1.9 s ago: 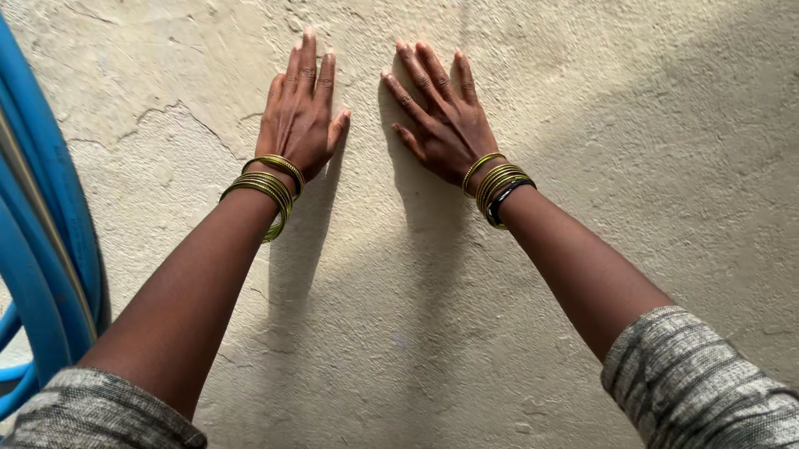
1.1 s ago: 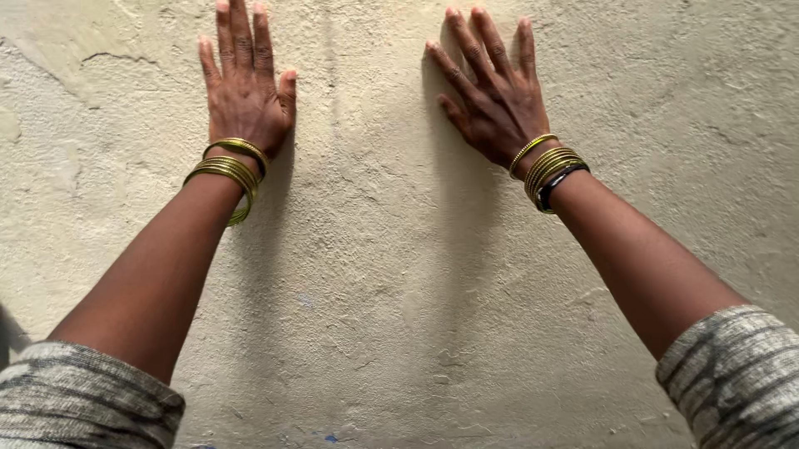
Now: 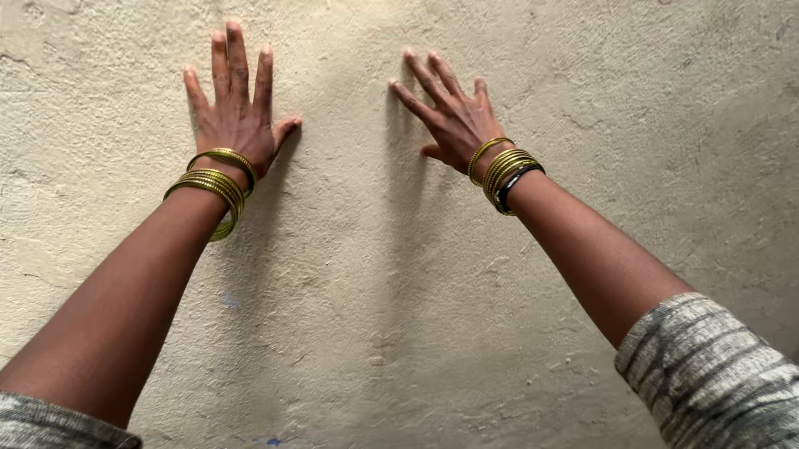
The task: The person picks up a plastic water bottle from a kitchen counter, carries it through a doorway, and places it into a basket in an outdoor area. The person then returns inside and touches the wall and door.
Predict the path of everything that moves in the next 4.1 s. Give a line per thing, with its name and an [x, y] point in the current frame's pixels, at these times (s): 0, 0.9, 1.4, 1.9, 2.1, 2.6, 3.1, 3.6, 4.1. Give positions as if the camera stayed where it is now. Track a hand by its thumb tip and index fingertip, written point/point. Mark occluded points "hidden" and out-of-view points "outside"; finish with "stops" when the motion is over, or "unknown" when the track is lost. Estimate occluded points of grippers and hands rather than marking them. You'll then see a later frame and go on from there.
left hand: [300, 119]/[266, 44] [470, 173]/[468, 67] [456, 181]/[456, 70] [457, 181]/[460, 68] [460, 182]/[460, 68] [457, 184]/[458, 68] [532, 170]/[530, 71] [623, 180]/[647, 81] [608, 182]/[634, 80]
right hand: [422, 159]/[390, 81] [522, 156]/[501, 78] [526, 162]/[510, 93] [583, 161]/[582, 80] [600, 160]/[601, 81] [672, 151]/[682, 72] [700, 145]/[704, 76] [727, 137]/[701, 83] [729, 137]/[696, 94]

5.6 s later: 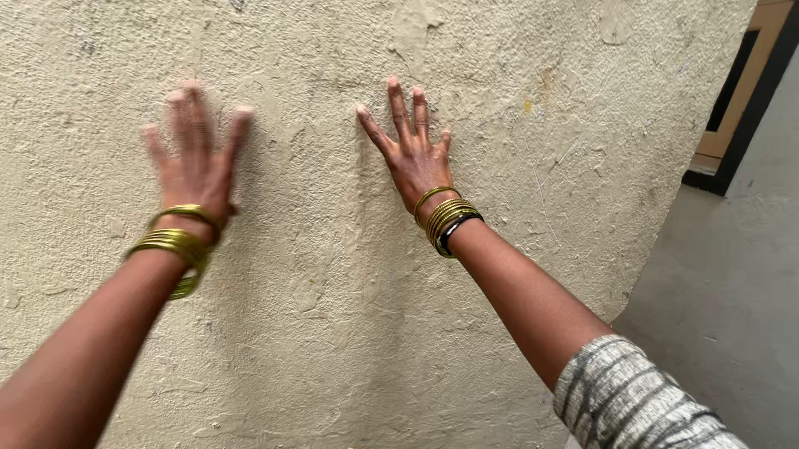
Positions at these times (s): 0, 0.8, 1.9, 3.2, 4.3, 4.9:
left hand: [242, 221]/[240, 108] [291, 179]/[340, 124] [512, 220]/[554, 170] outside outside outside
right hand: [430, 153]/[360, 105] [421, 168]/[365, 126] [680, 250]/[659, 208] outside unknown

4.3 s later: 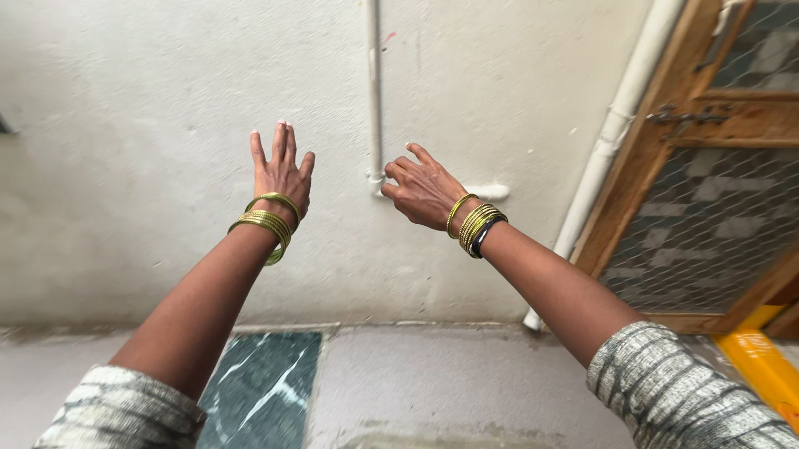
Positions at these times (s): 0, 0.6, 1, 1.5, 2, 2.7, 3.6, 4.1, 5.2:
left hand: [291, 185]/[306, 154] [372, 149]/[389, 122] [424, 123]/[433, 100] [465, 124]/[476, 99] [499, 92]/[513, 67] [619, 50]/[622, 19] [699, 46]/[721, 13] [719, 43]/[740, 16] [728, 38]/outside
right hand: [398, 190]/[402, 197] [465, 154]/[466, 156] [513, 134]/[523, 130] [557, 128]/[566, 126] [579, 104]/[589, 103] [715, 57]/[707, 49] [730, 65]/[719, 35] [787, 67]/[773, 41] [781, 78]/[768, 49]

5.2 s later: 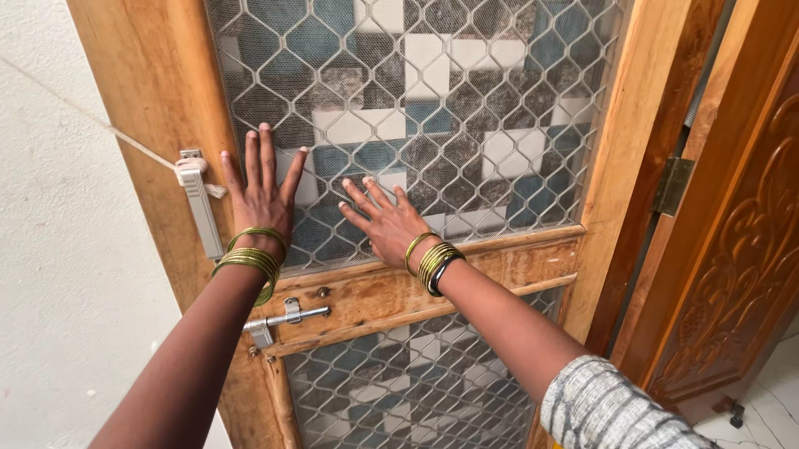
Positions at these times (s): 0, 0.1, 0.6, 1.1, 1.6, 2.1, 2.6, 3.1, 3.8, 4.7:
left hand: [275, 197]/[301, 144] [269, 197]/[298, 143] [282, 186]/[294, 136] [415, 184]/[437, 119] [422, 196]/[438, 123] [424, 205]/[437, 122] [410, 181]/[435, 121] [514, 171]/[530, 122] [528, 204]/[528, 129] [547, 180]/[534, 121]
right hand: [376, 239]/[342, 204] [373, 236]/[340, 201] [456, 169]/[453, 120] [464, 190]/[449, 142] [502, 188]/[495, 129] [542, 183]/[536, 106] [543, 184]/[539, 110] [576, 183]/[563, 132] [594, 162]/[591, 121] [668, 128]/[668, 93]

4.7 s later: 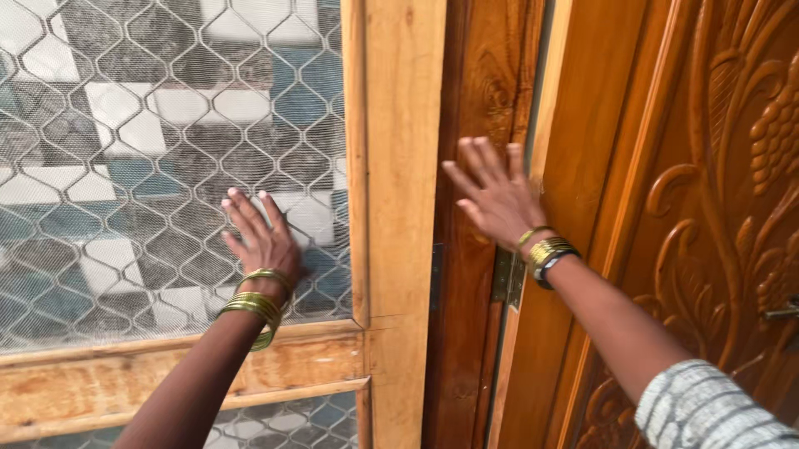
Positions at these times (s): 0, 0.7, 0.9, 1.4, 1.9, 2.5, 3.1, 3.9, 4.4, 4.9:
left hand: [308, 257]/[262, 187] [538, 180]/[552, 125] [582, 177]/[599, 122] [598, 172]/[604, 120] [608, 153]/[624, 109] [657, 143]/[679, 99] [720, 142]/[736, 97] [772, 139]/outside [780, 141]/outside outside
right hand: [459, 204]/[449, 161] [612, 182]/[612, 140] [615, 193]/[613, 148] [638, 207]/[616, 169] [645, 194]/[636, 153] [680, 181]/[671, 151] [794, 162]/[796, 127] outside outside outside

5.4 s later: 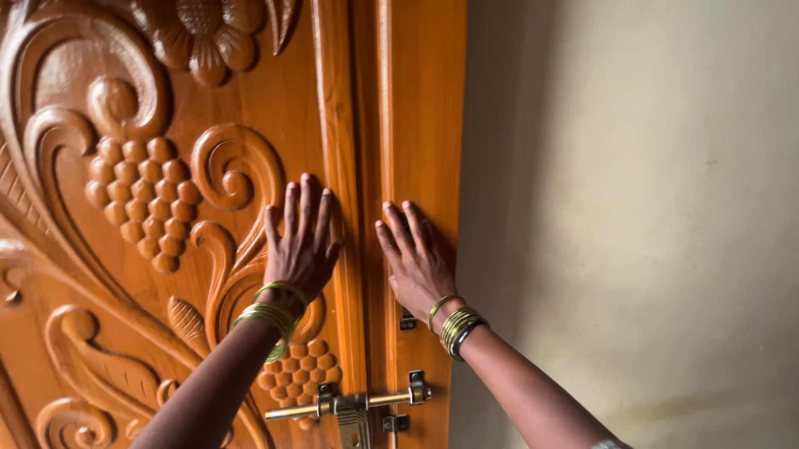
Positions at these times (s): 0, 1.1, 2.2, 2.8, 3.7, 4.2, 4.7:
left hand: [341, 242]/[325, 189] [437, 275]/[442, 230] [507, 286]/[512, 252] [570, 278]/[575, 243] [680, 269]/[683, 243] [695, 248]/[698, 220] [709, 257]/[706, 226]
right hand: [396, 271]/[379, 221] [482, 280]/[458, 244] [620, 282]/[596, 258] [704, 294]/[678, 285] outside/[795, 287] outside/[788, 262] [784, 261]/[761, 254]

